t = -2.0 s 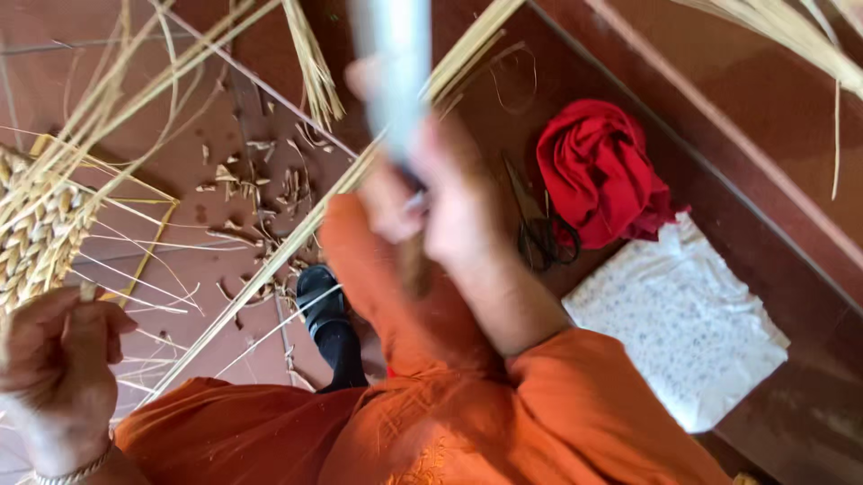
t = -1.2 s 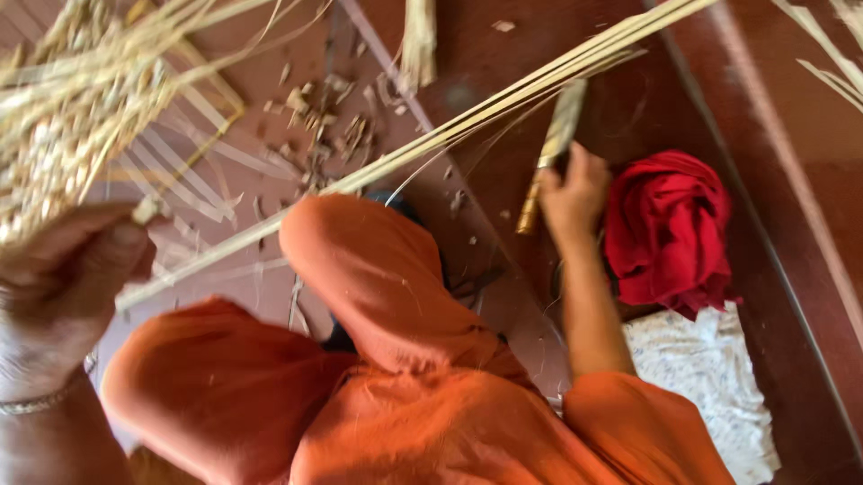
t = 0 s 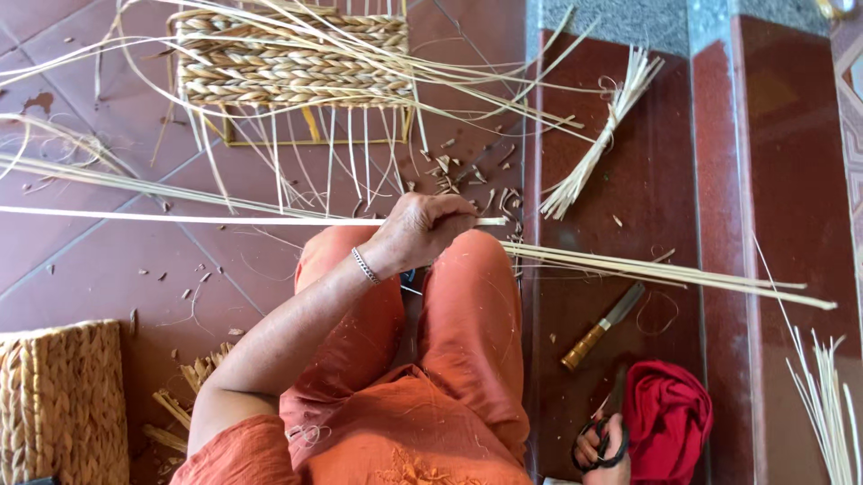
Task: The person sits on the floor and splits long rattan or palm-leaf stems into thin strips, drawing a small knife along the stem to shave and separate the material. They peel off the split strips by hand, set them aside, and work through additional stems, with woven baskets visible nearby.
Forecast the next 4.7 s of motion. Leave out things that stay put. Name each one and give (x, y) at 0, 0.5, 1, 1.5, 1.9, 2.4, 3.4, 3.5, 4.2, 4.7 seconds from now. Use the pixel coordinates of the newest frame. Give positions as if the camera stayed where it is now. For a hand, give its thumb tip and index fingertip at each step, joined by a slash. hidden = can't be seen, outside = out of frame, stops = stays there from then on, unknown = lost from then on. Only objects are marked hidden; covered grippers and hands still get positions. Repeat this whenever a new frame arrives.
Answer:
wooden-handled knife: (604, 325) (604, 325) (604, 325) (604, 325) (604, 325) (604, 325) (546, 327) (540, 326) (536, 334) (534, 337)
black scissors: (605, 420) (591, 340) (583, 322) (568, 329) (636, 374) (616, 408) (622, 404) stops
long flat rattan strip: (243, 220) (315, 260) (341, 258) (339, 267) (352, 221) (396, 238) (333, 268) (332, 265) (348, 264) (354, 267)
left hand: (471, 221)/(472, 216) (533, 265)/(537, 258) (553, 284)/(560, 277) (552, 296)/(559, 288) (502, 246)/(507, 238) (505, 246)/(506, 244) (530, 294)/(526, 291) (530, 297)/(527, 293) (534, 306)/(527, 300) (536, 314)/(528, 307)
right hand: (611, 403)/(601, 392) (584, 381)/(554, 311) (558, 349)/(542, 307) (535, 330)/(540, 331) (603, 374)/(636, 376) (616, 387)/(629, 391) (596, 339)/(557, 294) (588, 330)/(544, 289) (583, 333)/(542, 295) (581, 344)/(543, 302)

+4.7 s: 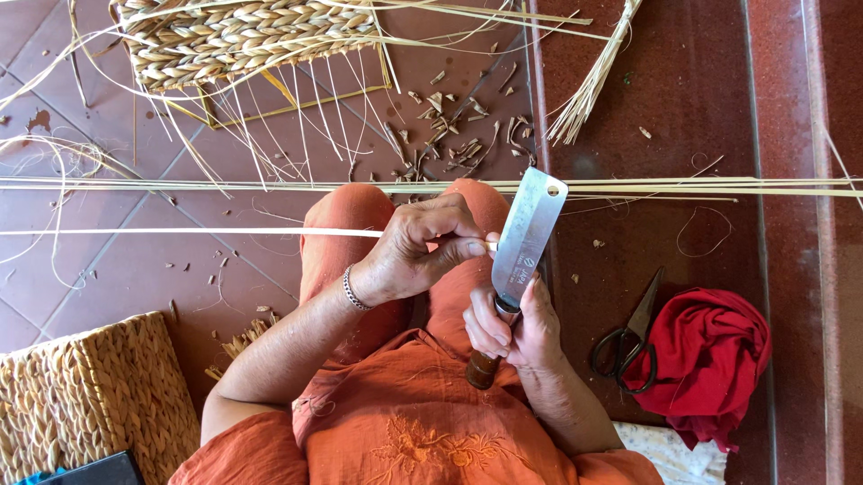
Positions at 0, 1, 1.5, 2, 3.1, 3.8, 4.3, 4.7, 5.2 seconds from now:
wooden-handled knife: (514, 276) (509, 265) (497, 256) (506, 259) (493, 260) (495, 254) (545, 223) (595, 213) (629, 193)
long flat rattan strip: (249, 230) (251, 215) (250, 227) (253, 225) (269, 248) (273, 236) (352, 221) (351, 187) (322, 162)
left hand: (483, 252)/(474, 246) (467, 243)/(461, 240) (468, 238)/(460, 239) (451, 241)/(438, 242) (474, 247)/(450, 253) (529, 246)/(527, 234) (343, 126)/(345, 135) outside outside
right hand: (541, 281)/(493, 238) (535, 257)/(484, 227) (521, 244)/(467, 228) (531, 247)/(480, 272) (518, 249)/(466, 249) (517, 244)/(487, 255) (570, 201)/(521, 199) (618, 195)/(579, 191) (663, 196)/(589, 155)

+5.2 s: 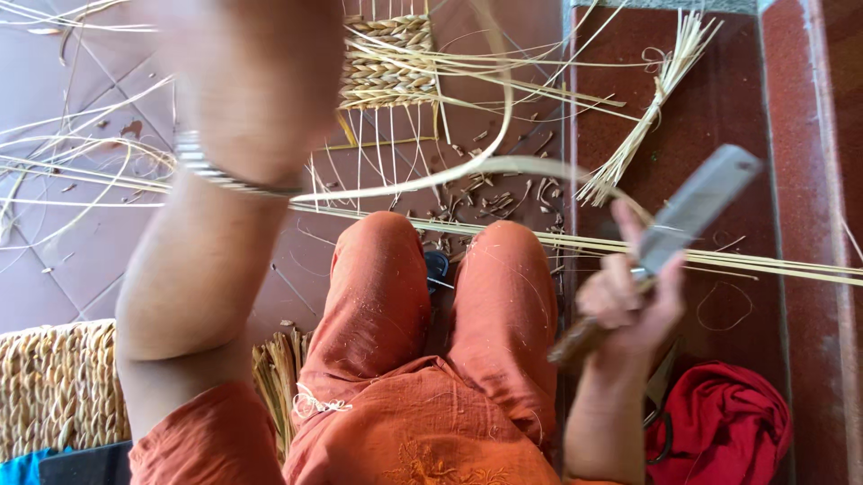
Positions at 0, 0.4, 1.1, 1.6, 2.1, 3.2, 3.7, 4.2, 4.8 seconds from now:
wooden-handled knife: (655, 253) (751, 339) (530, 292) (516, 280) (504, 276) (507, 275) (533, 268) (489, 272) (520, 266)
long flat rattan strip: (405, 186) (531, 136) (648, 261) (470, 247) (475, 251) (468, 255) (450, 237) (461, 253) (438, 240)
left hand: outside outside/(638, 19) (764, 242)/(810, 70) (478, 252)/(472, 254) (480, 257)/(470, 263) (468, 260)/(452, 267) (443, 243)/(435, 247) (459, 255)/(450, 260) (415, 240)/(410, 246)
right hand: (687, 257)/(621, 214) (810, 349)/(739, 258) (568, 273)/(522, 287) (546, 263)/(504, 270) (532, 259)/(493, 282) (531, 263)/(473, 258) (559, 258)/(500, 242) (519, 261)/(470, 267) (548, 263)/(485, 242)

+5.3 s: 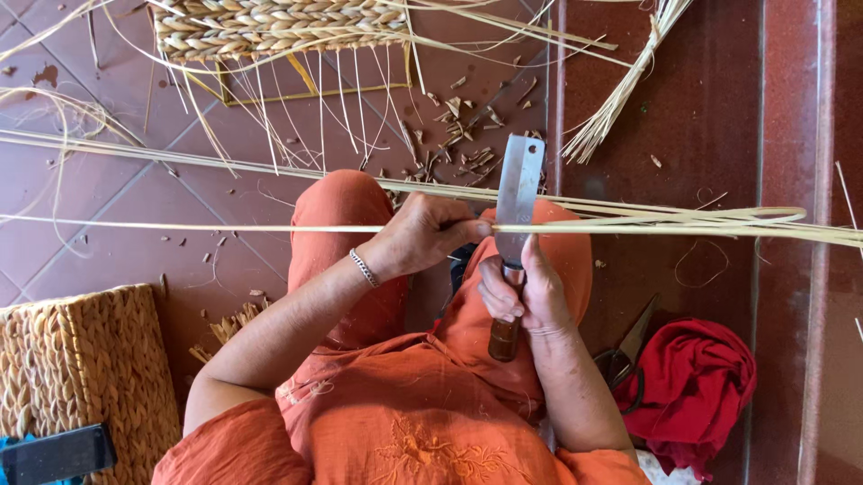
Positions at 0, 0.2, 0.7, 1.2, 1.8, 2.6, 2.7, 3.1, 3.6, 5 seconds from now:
wooden-handled knife: (511, 247) (542, 239) (507, 246) (540, 240) (505, 244) (509, 241) (548, 233) (507, 238) (532, 229) (498, 241)
long flat rattan strip: (479, 228) (469, 220) (468, 230) (454, 213) (477, 223) (478, 224) (465, 213) (461, 222) (457, 210) (583, 177)
left hand: (488, 233)/(472, 231) (458, 222)/(455, 214) (460, 232)/(452, 232) (431, 214)/(432, 204) (476, 231)/(462, 227) (462, 231)/(450, 227) (426, 220)/(417, 216) (439, 226)/(437, 226) (421, 219)/(405, 220) (579, 189)/(581, 190)
right hand: (540, 236)/(490, 232) (565, 236)/(508, 218) (543, 235)/(480, 220) (576, 232)/(516, 204) (537, 233)/(483, 222) (541, 231)/(486, 218) (575, 226)/(516, 210) (536, 226)/(473, 213) (551, 221)/(486, 207) (519, 209)/(504, 263)

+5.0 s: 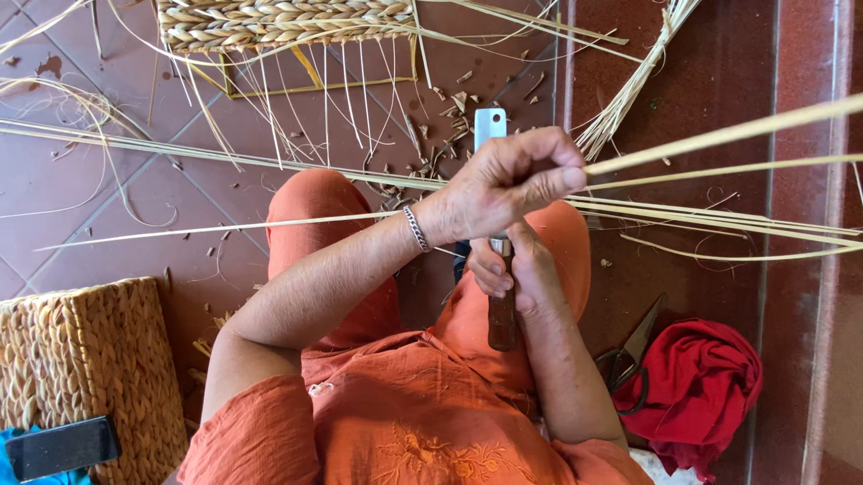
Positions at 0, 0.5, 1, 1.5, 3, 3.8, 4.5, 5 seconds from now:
wooden-handled knife: (498, 236) (474, 236) (501, 227) (493, 249) (474, 247) (458, 241) (468, 235) (473, 238)
long flat rattan strip: (583, 171) (611, 153) (472, 190) (444, 227) (445, 230) (435, 224) (427, 222) (435, 223)
thin curled rattan strip: (728, 168) (692, 115) (712, 111) stops
left hand: (577, 183)/(580, 184) (605, 168)/(608, 162) (434, 200)/(429, 151) (421, 231)/(422, 227) (440, 233)/(433, 237) (431, 231)/(424, 186) (388, 234)/(380, 247) (401, 233)/(392, 246)
right hand: (519, 203)/(503, 257) (501, 215)/(458, 227) (526, 211)/(478, 206) (517, 230)/(450, 221) (498, 232)/(442, 229) (487, 222)/(436, 231) (494, 217)/(425, 215) (501, 218)/(430, 213)

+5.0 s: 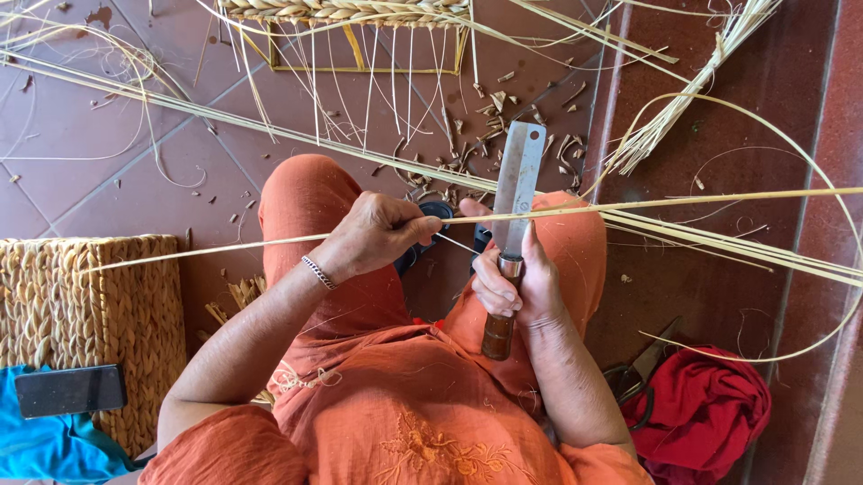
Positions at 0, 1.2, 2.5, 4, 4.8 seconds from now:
wooden-handled knife: (508, 240) (487, 240) (470, 233) (465, 281) (477, 254)
long flat rattan strip: (472, 220) (456, 226) (464, 217) (435, 170) (443, 216)
left hand: (436, 226)/(425, 238) (432, 234)/(421, 241) (429, 231)/(429, 211) (400, 189)/(400, 183) (387, 237)/(397, 220)
right hand: (539, 224)/(469, 209) (514, 222)/(442, 220) (486, 215)/(444, 203) (485, 256)/(430, 247) (497, 229)/(447, 212)

